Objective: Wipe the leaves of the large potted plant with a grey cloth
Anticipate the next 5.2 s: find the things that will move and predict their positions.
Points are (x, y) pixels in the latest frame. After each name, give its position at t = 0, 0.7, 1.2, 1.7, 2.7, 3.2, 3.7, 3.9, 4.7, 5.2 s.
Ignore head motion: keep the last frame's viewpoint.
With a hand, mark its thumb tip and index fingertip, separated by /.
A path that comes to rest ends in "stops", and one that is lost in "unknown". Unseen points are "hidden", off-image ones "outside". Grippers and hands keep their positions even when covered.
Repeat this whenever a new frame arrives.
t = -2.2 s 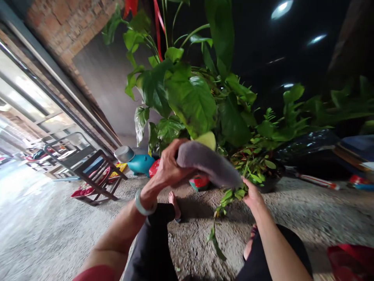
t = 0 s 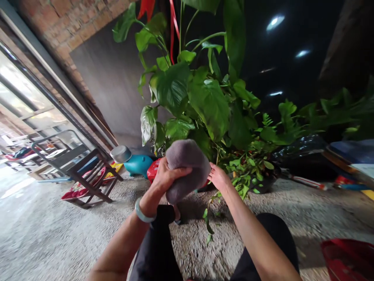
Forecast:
grey cloth: (189, 166) (194, 162) (191, 190) (112, 30) (202, 119) (207, 127) (206, 168) (197, 161) (181, 215) (177, 165)
left hand: (192, 167)/(186, 158) (199, 163)/(196, 154) (190, 195)/(198, 177) (126, 58)/(136, 38) (202, 110)/(200, 105) (207, 120)/(202, 114) (206, 177)/(209, 158) (193, 167)/(192, 150) (173, 223)/(173, 203) (170, 140)/(178, 139)
right hand: (208, 163)/(209, 165) (200, 172)/(203, 172) (206, 174)/(209, 175) (216, 125)/(215, 132) (203, 153)/(208, 153) (207, 152)/(210, 152) (216, 169)/(219, 169) (216, 185)/(225, 169) (173, 227)/(175, 190) (178, 163)/(187, 150)

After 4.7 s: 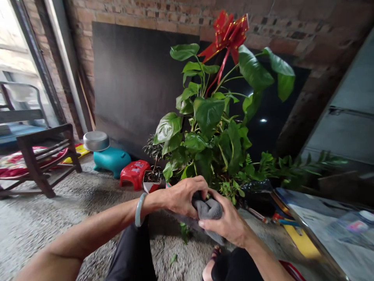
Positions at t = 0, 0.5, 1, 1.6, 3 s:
grey cloth: (209, 212) (201, 171) (196, 178) (203, 184) (232, 192)
left hand: (200, 218)/(204, 200) (189, 149)/(191, 150) (184, 148)/(191, 153) (176, 146)/(180, 149) (195, 174)/(198, 162)
right hand: (202, 221)/(198, 192) (208, 170)/(211, 162) (202, 173)/(205, 169) (208, 180)/(211, 178) (240, 194)/(246, 188)

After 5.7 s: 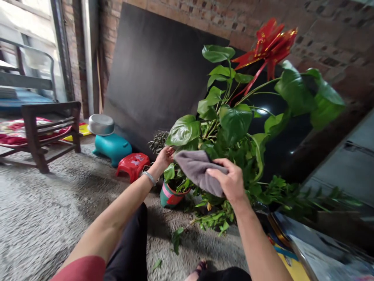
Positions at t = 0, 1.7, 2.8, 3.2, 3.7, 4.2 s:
grey cloth: (200, 169) (201, 138) (336, 103) (293, 89) (334, 103) (305, 166)
left hand: (167, 143)/(172, 145) (174, 152)/(174, 150) (224, 122)/(229, 130) (208, 114)/(222, 127) (229, 138)/(228, 145) (267, 179)/(259, 171)
right hand: (208, 166)/(210, 162) (205, 149)/(208, 142) (365, 110)/(367, 96) (308, 95)/(310, 90) (359, 110)/(366, 99) (323, 166)/(322, 160)

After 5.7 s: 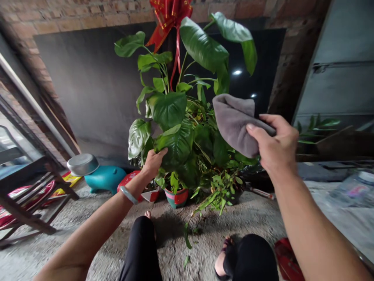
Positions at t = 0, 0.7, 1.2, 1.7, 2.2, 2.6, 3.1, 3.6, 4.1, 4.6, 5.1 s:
grey cloth: (237, 123) (251, 211) (232, 169) (237, 154) (237, 155) (212, 175) (208, 165) (220, 163) (231, 161) (264, 169) (237, 146)
left hand: (171, 147)/(168, 149) (180, 160)/(177, 164) (207, 159)/(202, 155) (193, 151)/(190, 154) (190, 153)/(186, 156) (192, 153)/(189, 157) (193, 156)/(189, 159) (193, 156)/(188, 159) (192, 157)/(189, 159) (197, 159)/(193, 161) (199, 159)/(194, 162)
right hand: (240, 125)/(246, 117) (260, 208)/(263, 202) (242, 167)/(245, 164) (246, 152)/(250, 149) (244, 155)/(249, 152) (217, 165)/(219, 163) (217, 161)/(220, 158) unknown

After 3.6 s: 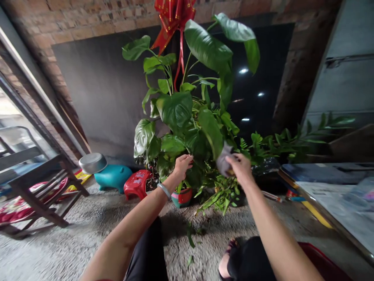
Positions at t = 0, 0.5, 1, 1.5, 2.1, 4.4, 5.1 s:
grey cloth: (223, 162) (234, 161) (268, 168) (240, 145) (213, 169) (191, 172) (192, 199)
left hand: (196, 155)/(191, 159) (195, 156)/(192, 158) (200, 158)/(196, 160) (202, 159)/(197, 162) (199, 160)/(196, 163) (180, 154)/(184, 156) (181, 160)/(181, 160)

